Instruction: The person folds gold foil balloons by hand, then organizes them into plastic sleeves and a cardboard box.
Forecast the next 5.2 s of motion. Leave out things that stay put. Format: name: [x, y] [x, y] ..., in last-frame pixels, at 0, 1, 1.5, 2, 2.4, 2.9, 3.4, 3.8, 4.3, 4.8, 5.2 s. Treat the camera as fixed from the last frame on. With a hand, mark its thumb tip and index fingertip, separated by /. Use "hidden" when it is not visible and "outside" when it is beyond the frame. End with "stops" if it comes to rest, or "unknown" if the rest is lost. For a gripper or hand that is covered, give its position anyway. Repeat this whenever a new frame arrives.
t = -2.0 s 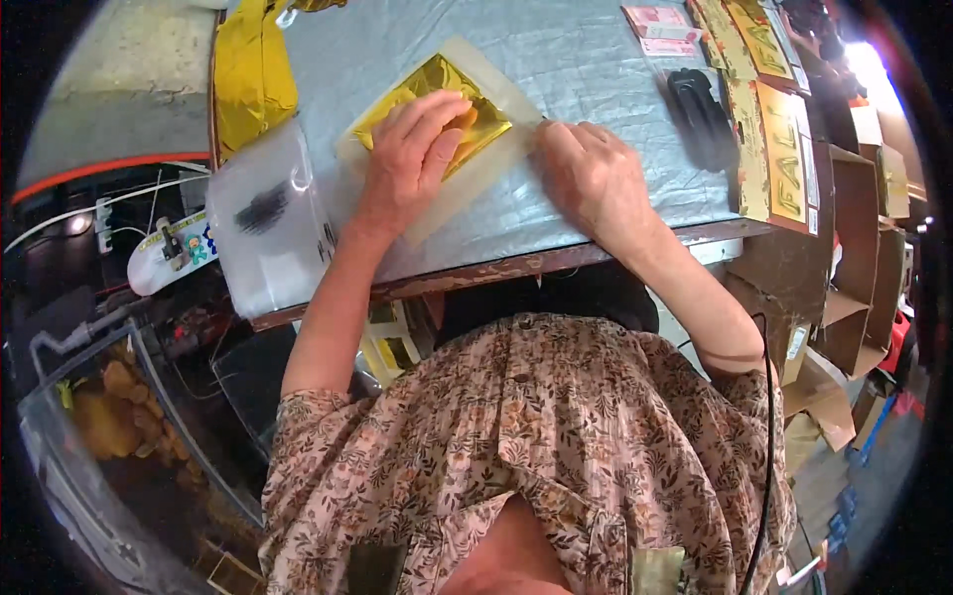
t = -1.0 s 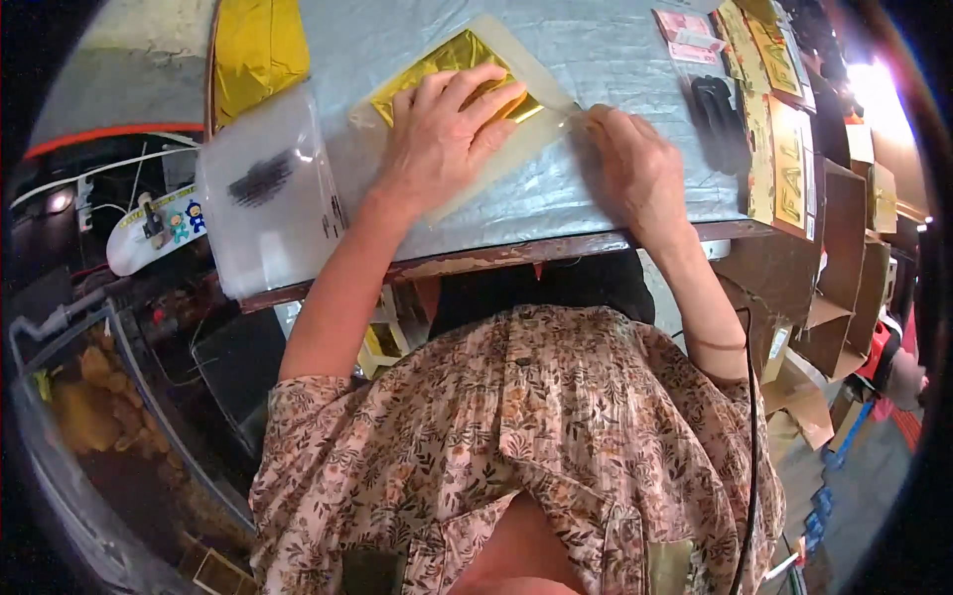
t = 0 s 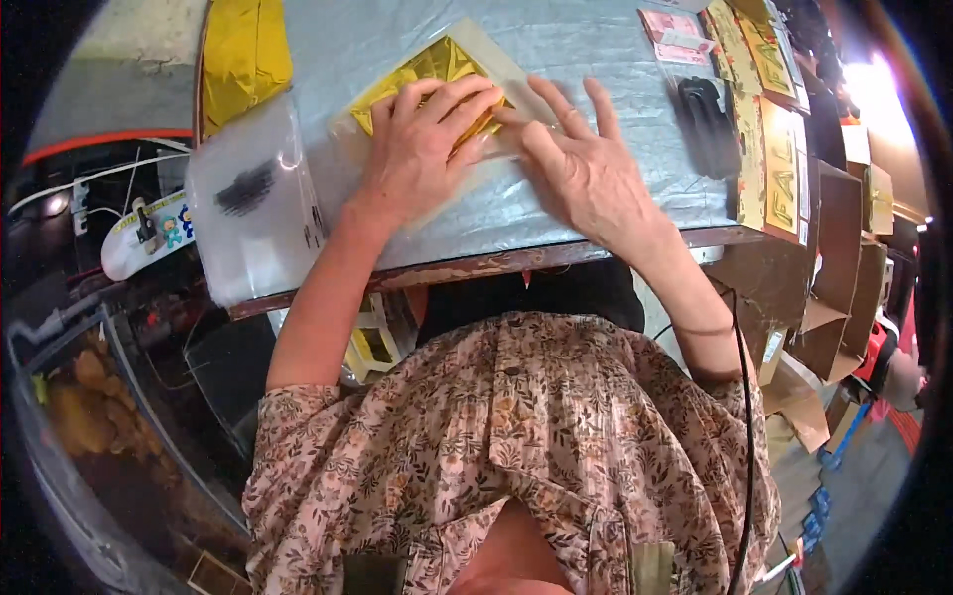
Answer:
clear plastic sleeve with folded gold balloon and card: [435, 115] [439, 126] [458, 122] [509, 103] [510, 95] [501, 100] [493, 116] [489, 134] [479, 165] [484, 183] [478, 187]
thin white peel-off strip: [503, 153] [485, 149] [489, 86] outside hidden hidden hidden hidden hidden hidden hidden
left hand: [483, 140]/[496, 97] [457, 90]/[457, 58] [400, 108]/[399, 82] [427, 66]/[409, 70] [438, 49]/[419, 56] [377, 84]/[393, 74] [401, 149]/[411, 118] [401, 173]/[409, 134] [354, 144]/[382, 119] [344, 114]/[394, 92] [344, 100]/[395, 82]
right hand: [539, 153]/[531, 135] [537, 149]/[528, 131] [528, 87]/[524, 72] [615, 4]/[613, 0] [634, 64]/[638, 38] [586, 79]/[571, 70] [581, 84]/[565, 75] [576, 96]/[556, 81] [556, 89]/[537, 71] [560, 68]/[539, 55] [570, 70]/[548, 64]

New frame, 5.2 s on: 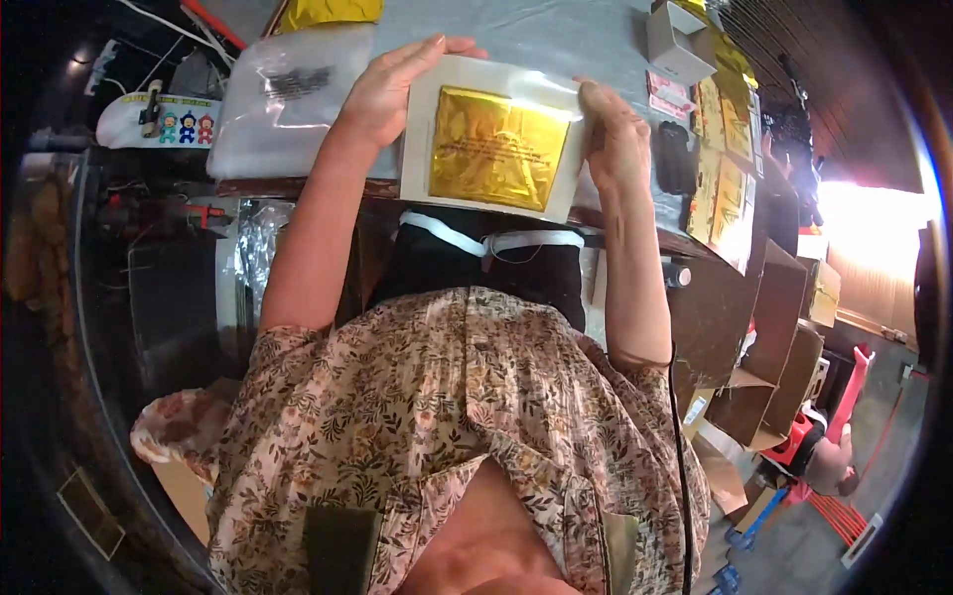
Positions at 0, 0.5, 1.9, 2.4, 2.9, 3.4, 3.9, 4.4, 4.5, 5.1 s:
clear plastic sleeve with folded gold balloon and card: [496, 143] [519, 140] [574, 173] [500, 97] [493, 111] [499, 123] [498, 125] [505, 124] [510, 123] [516, 122]
left hand: [438, 36]/[473, 45] [492, 44]/[513, 44] [601, 84]/[611, 78] [445, 4]/[468, 3] [449, 30]/[466, 30] [467, 36]/[483, 38] [466, 37]/[483, 41] [467, 38]/[485, 42] [470, 34]/[489, 39] [459, 41]/[454, 27]
right hand: [591, 84]/[575, 79] [592, 64]/[600, 44] [758, 102]/[758, 87] [726, 386]/[723, 382] [744, 226]/[747, 204] [618, 115]/[640, 107] [607, 103]/[616, 102] [693, 35]/[702, 33] [660, 31]/[662, 21] [584, 89]/[584, 70]

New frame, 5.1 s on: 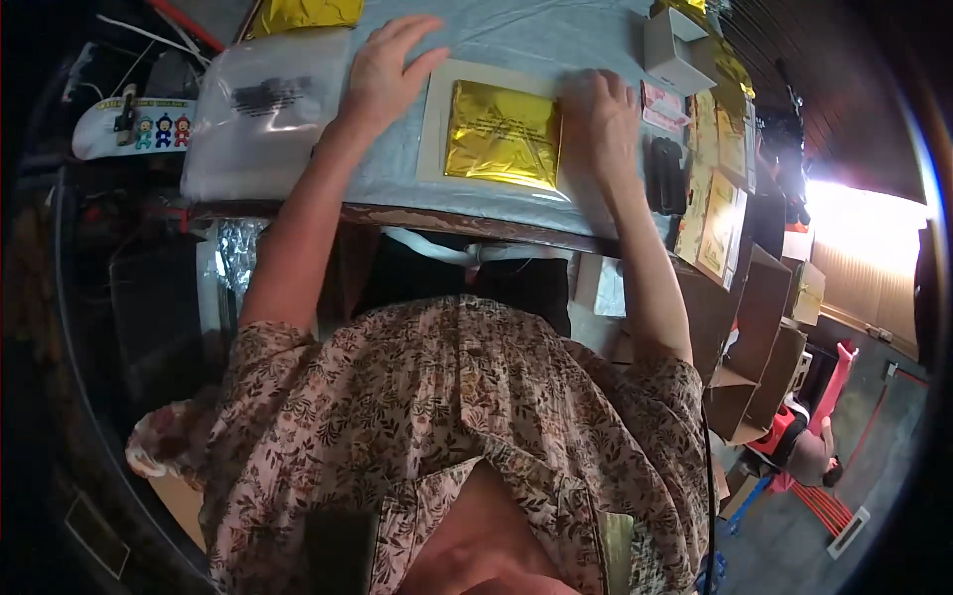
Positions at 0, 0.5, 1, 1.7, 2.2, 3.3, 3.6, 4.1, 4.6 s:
left hand: [445, 47]/[440, 30] [455, 68]/[456, 56] [462, 65]/[473, 45] [464, 69]/[473, 65] [438, 83]/[460, 75] [428, 93]/[470, 71] [428, 94]/[458, 71] [423, 72]/[426, 50] [480, 72]/[471, 60]
right hand: [577, 99]/[578, 79] [562, 101]/[557, 86] [562, 96]/[568, 55] [566, 99]/[560, 88] [570, 104]/[561, 89] [500, 112]/[511, 73] [548, 126]/[564, 86] [558, 121]/[574, 85] [555, 114]/[576, 78]

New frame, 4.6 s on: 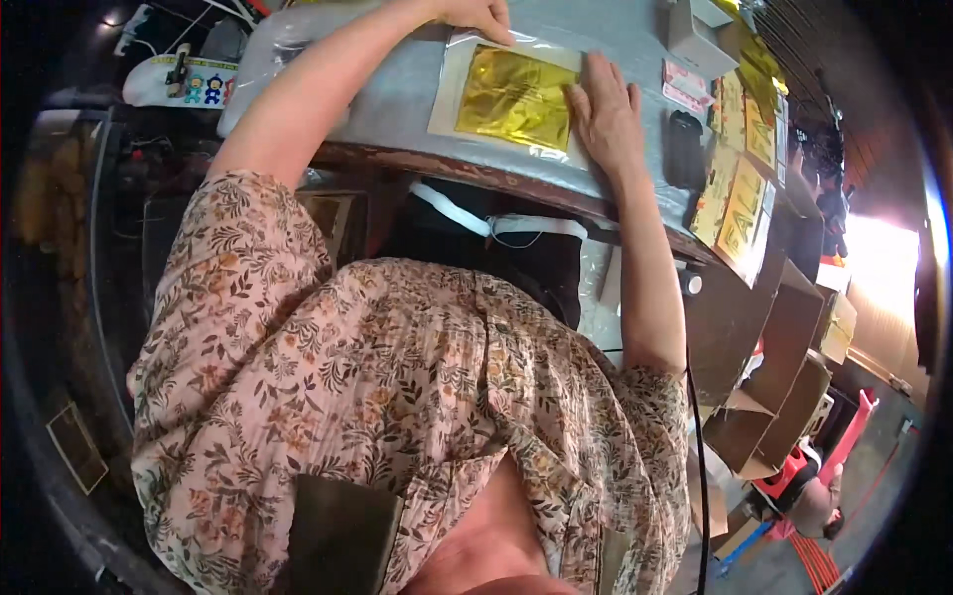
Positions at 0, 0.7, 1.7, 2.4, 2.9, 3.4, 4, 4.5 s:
clear plastic sleeve with folded gold balloon and card: [517, 97] [563, 73] [428, 185] [254, 230] [355, 226] hidden hidden hidden
left hand: [503, 44]/[496, 35] [464, 20]/[474, 20] [411, 117]/[409, 105] [218, 278]/[223, 263] [343, 241]/[334, 240] [344, 247]/[347, 245] [366, 20]/[373, 9] outside
right hand: [573, 85]/[596, 54] [638, 101]/[624, 85] [521, 168]/[509, 151] [320, 117]/[327, 105] [501, 130]/[495, 126] [500, 163]/[493, 160] [581, 28]/[567, 28] outside

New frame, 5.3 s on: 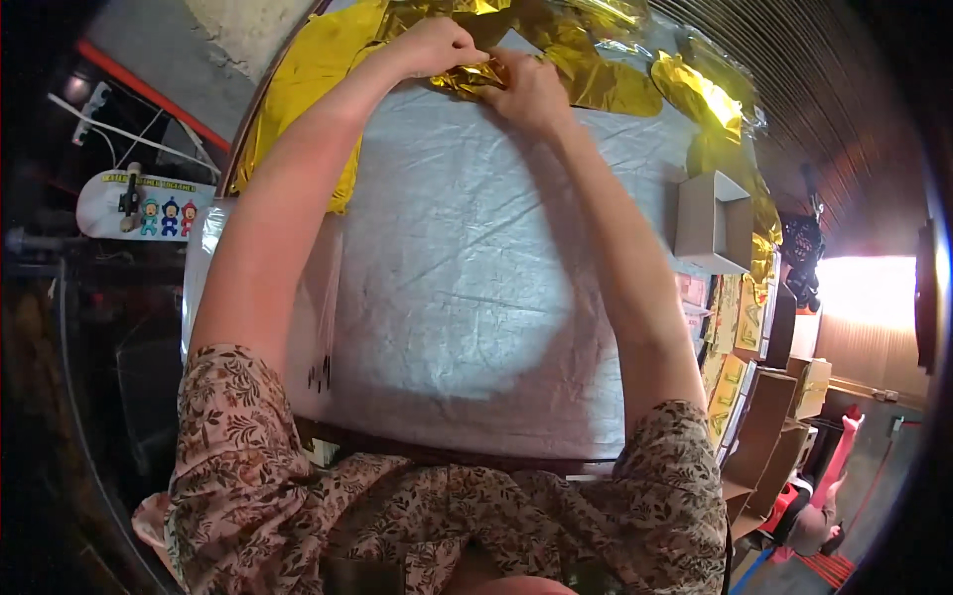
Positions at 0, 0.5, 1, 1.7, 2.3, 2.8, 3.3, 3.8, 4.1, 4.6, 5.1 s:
gold foil letter A balloon: [536, 65] [532, 57] [549, 38] [820, 66] [517, 377] [485, 351] [458, 321] stops
gold foil letter balloon: [305, 89] [305, 89] [305, 89] [305, 89] [305, 89] [305, 89] [305, 89] [334, 108] [339, 105] [326, 97] [321, 117]
left hand: [485, 64]/[461, 63] [445, 59]/[452, 18] [496, 23]/[487, 10] [590, 77]/[562, 24] [383, 123]/[401, 173] [406, 197]/[401, 192] [303, 168]/[308, 151] [300, 154]/[297, 150] [291, 148]/[294, 136] [291, 159]/[290, 138] [291, 129]/[288, 128]
right hand: [486, 78]/[491, 55] [551, 35]/[533, 34] [557, 25]/[557, 23] unknown

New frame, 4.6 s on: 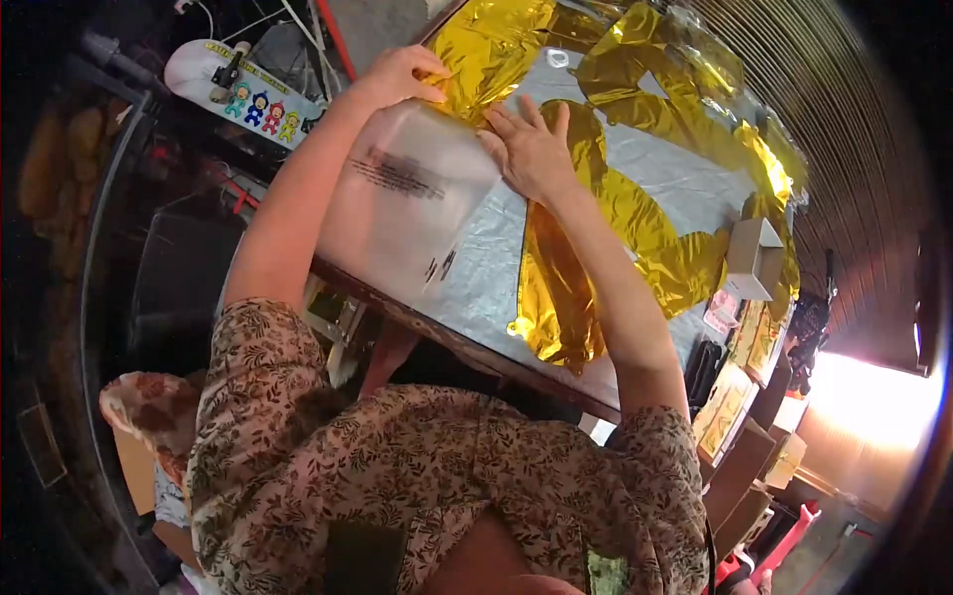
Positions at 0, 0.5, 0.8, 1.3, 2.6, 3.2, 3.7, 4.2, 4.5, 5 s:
gold foil letter balloon: [484, 52] [475, 65] [475, 68] [458, 72] [508, 13] [674, 48] [765, 94] [783, 158] [647, 166] [627, 223]
left hand: [439, 88]/[442, 71] [450, 64]/[443, 62] [453, 56]/[450, 48] [439, 89]/[438, 73] [475, 46]/[477, 41] [532, 34]/[527, 15] [505, 80]/[492, 43] [613, 85]/[615, 110] [578, 155]/[579, 140] [559, 155]/[563, 133]
right hand: [484, 137]/[492, 112] [493, 73]/[490, 39] [473, 58]/[475, 60] [473, 52]/[473, 57] outside unknown

